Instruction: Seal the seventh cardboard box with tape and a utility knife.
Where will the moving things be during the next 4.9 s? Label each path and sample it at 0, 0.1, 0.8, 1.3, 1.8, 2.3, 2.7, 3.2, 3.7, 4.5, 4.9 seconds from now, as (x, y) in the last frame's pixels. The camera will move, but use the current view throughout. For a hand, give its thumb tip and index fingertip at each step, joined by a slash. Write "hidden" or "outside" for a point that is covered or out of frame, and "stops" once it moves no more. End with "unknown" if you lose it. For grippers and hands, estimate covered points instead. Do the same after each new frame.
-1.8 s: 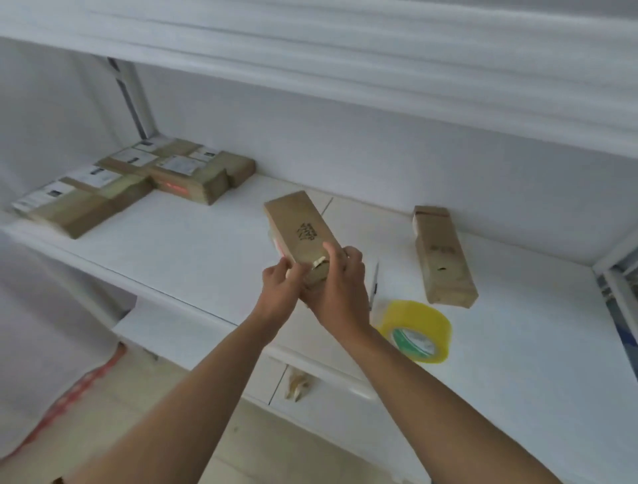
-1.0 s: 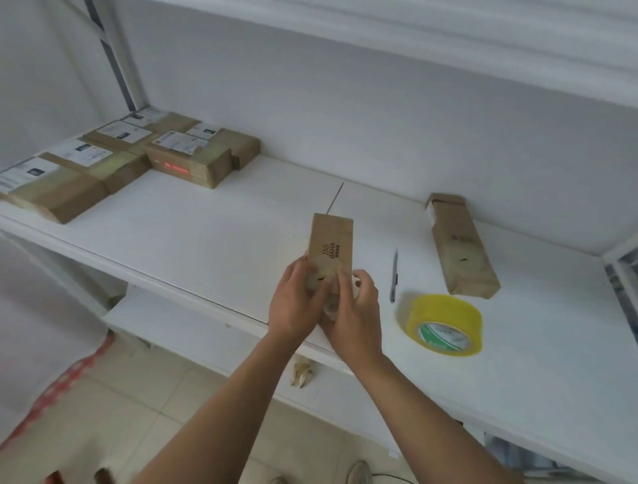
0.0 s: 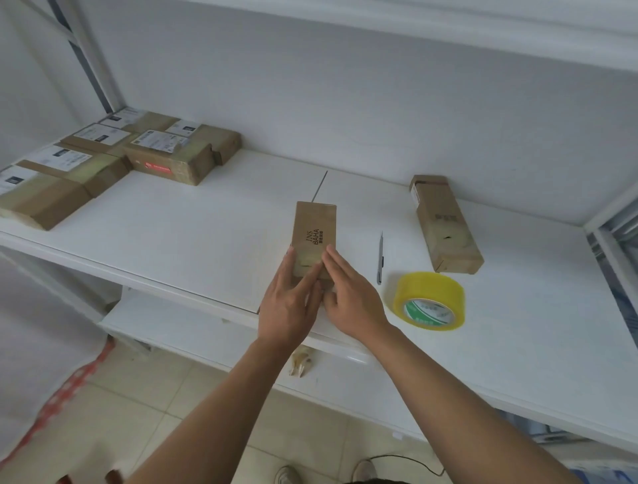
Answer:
small brown cardboard box with black logo: (314, 245) (314, 244) (324, 254) stops
yellow roll of packing tape: (428, 301) (428, 301) (428, 301) (428, 301) (428, 301) (428, 301) (428, 301) (428, 301) (428, 301) (456, 312) (453, 310)
left hand: (316, 282)/(320, 263) (318, 281)/(319, 263) (328, 280)/(318, 266) (328, 277)/(305, 258) (340, 279)/(313, 268) (339, 278)/(307, 258) (338, 279)/(319, 271) (354, 284)/(333, 261) (389, 314)/(377, 291) (408, 311)/(391, 298) (406, 310)/(390, 300)
right hand: (328, 288)/(325, 250) (333, 278)/(324, 247) (390, 252)/(394, 257) (401, 244)/(408, 254) (409, 244)/(412, 252) (407, 246)/(411, 255) (409, 247)/(413, 257) (411, 249)/(417, 261) (413, 256)/(430, 270) (444, 283)/(452, 296) (448, 287)/(447, 294)

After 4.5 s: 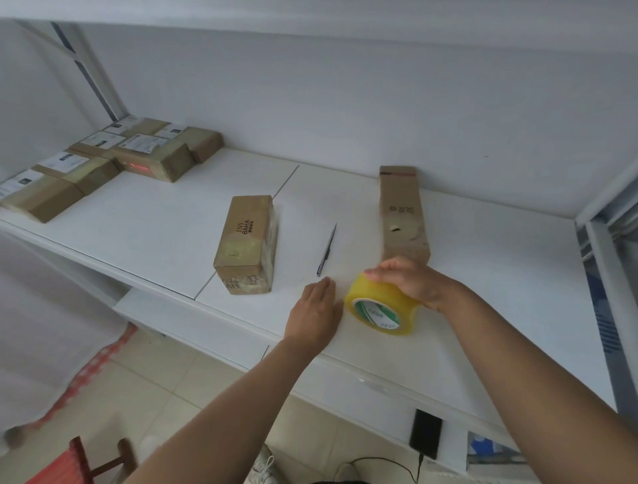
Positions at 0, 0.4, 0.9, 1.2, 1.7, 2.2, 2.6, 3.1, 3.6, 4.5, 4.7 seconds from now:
yellow roll of packing tape: (381, 304) (377, 302) (371, 301) (363, 300) (369, 305) (376, 307) (376, 306) (382, 297) (406, 291) stops
slim metal utility knife: (327, 250) (327, 250) (327, 250) (327, 250) (327, 250) (327, 250) (327, 250) (327, 250) (327, 250) (330, 228) (340, 199)
left hand: (337, 303)/(328, 289) (334, 301)/(326, 292) (320, 304)/(317, 283) (320, 292)/(310, 278) (297, 283)/(293, 253) (284, 286)/(297, 261) (295, 275)/(291, 257) (295, 253)/(273, 247) (292, 240)/(290, 239) (284, 236)/(287, 236) (283, 242)/(286, 240)
right hand: (362, 274)/(372, 287) (367, 278)/(369, 286) (348, 279)/(364, 300) (350, 281)/(354, 298) (367, 291)/(370, 301) (370, 288)/(372, 300) (368, 285)/(373, 297) (364, 277)/(383, 292) (355, 255)/(390, 262) (330, 231)/(337, 241) (337, 204)/(329, 202)

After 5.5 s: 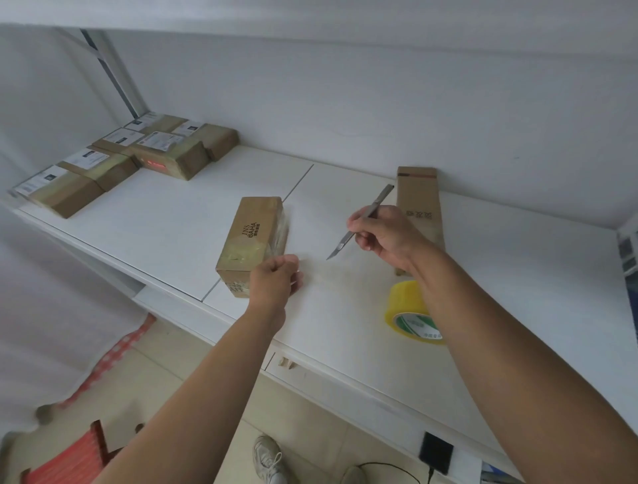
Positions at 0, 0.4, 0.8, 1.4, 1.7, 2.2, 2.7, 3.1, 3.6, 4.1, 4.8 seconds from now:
slim metal utility knife: (361, 222) (370, 230) (370, 235) (351, 243) (360, 229) (343, 250) stops
short strip of clear tape: hidden hidden hidden hidden (296, 251) (299, 253) (302, 253) (297, 248) (299, 236) (270, 229) (235, 245)
left hand: (296, 263)/(298, 261) (300, 258)/(304, 256) (307, 256)/(312, 256) (298, 255)/(306, 256) (288, 254)/(295, 250) (293, 255)/(294, 245) (303, 257)/(301, 241) (298, 256)/(281, 233) (287, 244)/(286, 246) (258, 231)/(252, 224) (220, 237)/(206, 232)
right hand: (349, 227)/(352, 225) (361, 226)/(358, 235) (362, 234)/(356, 241) (341, 246)/(338, 252) (354, 234)/(345, 234) (354, 253)/(349, 238) (309, 247)/(313, 253) (311, 251)/(311, 252) (310, 238)/(309, 236) (284, 228)/(280, 228) (244, 238)/(258, 215)

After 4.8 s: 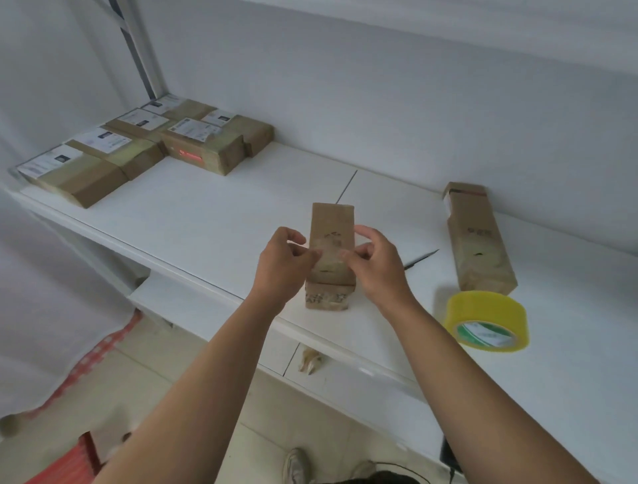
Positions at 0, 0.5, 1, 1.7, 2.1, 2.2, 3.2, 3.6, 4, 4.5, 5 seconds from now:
yellow roll of packing tape: (486, 320) (486, 320) (486, 320) (486, 320) (486, 320) (486, 320) (486, 320) (486, 320) (486, 320) (512, 331) (519, 338)
short strip of clear tape: (331, 256) (330, 269) (330, 269) hidden hidden hidden hidden hidden hidden hidden hidden
left hand: (318, 248)/(304, 242) (312, 264)/(302, 256) (314, 265)/(307, 257) (315, 266)/(320, 253) (321, 286)/(325, 265) (320, 285)/(326, 266) (323, 285)/(326, 268) (329, 289)/(318, 283) (415, 314)/(417, 310) (431, 330)/(417, 297) (428, 326)/(416, 297)
right hand: (341, 250)/(350, 226) (347, 267)/(354, 262) (345, 269)/(352, 263) (331, 279)/(330, 264) (335, 289)/(331, 264) (337, 288)/(337, 264) (336, 289)/(339, 266) (354, 281)/(353, 279) (450, 290)/(471, 296) (500, 302)/(525, 325) (542, 313)/(536, 328)

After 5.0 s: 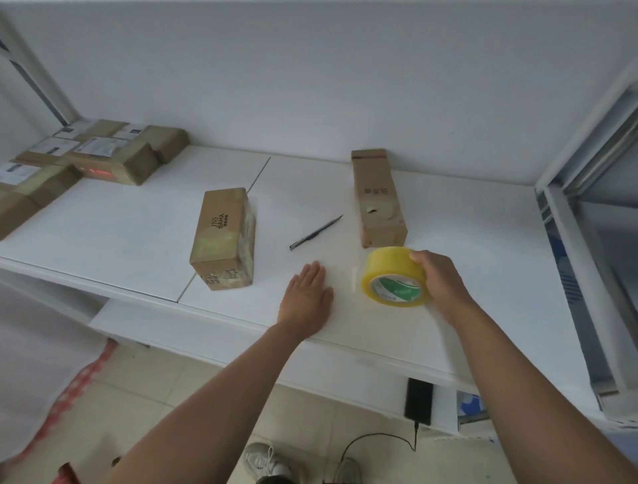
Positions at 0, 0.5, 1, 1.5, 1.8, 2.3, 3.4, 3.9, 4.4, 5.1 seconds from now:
yellow roll of packing tape: (396, 277) (401, 275) (400, 277) (382, 281) (383, 277) (310, 272) (269, 251) (269, 251) (269, 251) (272, 233)
left hand: (327, 286)/(318, 263) (342, 279)/(361, 260) (348, 273)/(348, 275) (330, 279)/(336, 276) (273, 266)/(282, 267) (215, 231)/(219, 234) (214, 227)/(205, 213) (200, 203)/(204, 204) (224, 211)/(219, 219) (193, 215)/(190, 227)
right hand: (410, 250)/(408, 266) (415, 248)/(414, 264) (419, 252)/(412, 263) (387, 254)/(402, 270) (367, 257)/(391, 270) (287, 283)/(303, 246) (253, 205)/(250, 208) (234, 209)/(236, 220) (249, 209)/(253, 209) (261, 213)/(286, 226)

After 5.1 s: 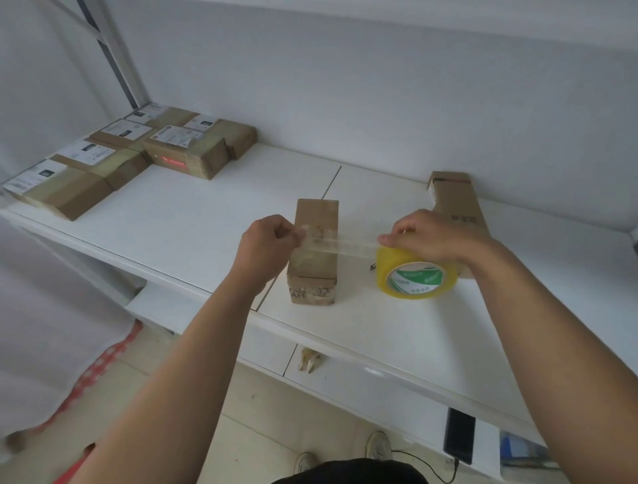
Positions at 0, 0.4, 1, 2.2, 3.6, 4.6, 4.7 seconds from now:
small brown cardboard box with black logo: (314, 250) (314, 250) (314, 250) (314, 250) (314, 250) (289, 245) (284, 247)
yellow roll of packing tape: (416, 267) (407, 261) (405, 264) (399, 269) (396, 275) (321, 255) (305, 250)
left hand: (303, 228)/(298, 240) (292, 239)/(285, 255) (292, 251)/(279, 274) (292, 254)/(279, 264) (344, 294)/(332, 256) (271, 264)/(265, 239) (260, 264)/(254, 239)
right hand: (376, 236)/(395, 252) (363, 239)/(384, 246) (362, 248)/(384, 253) (360, 256)/(379, 258) (365, 259)/(373, 258) (333, 268)/(338, 231) (321, 271)/(329, 240)

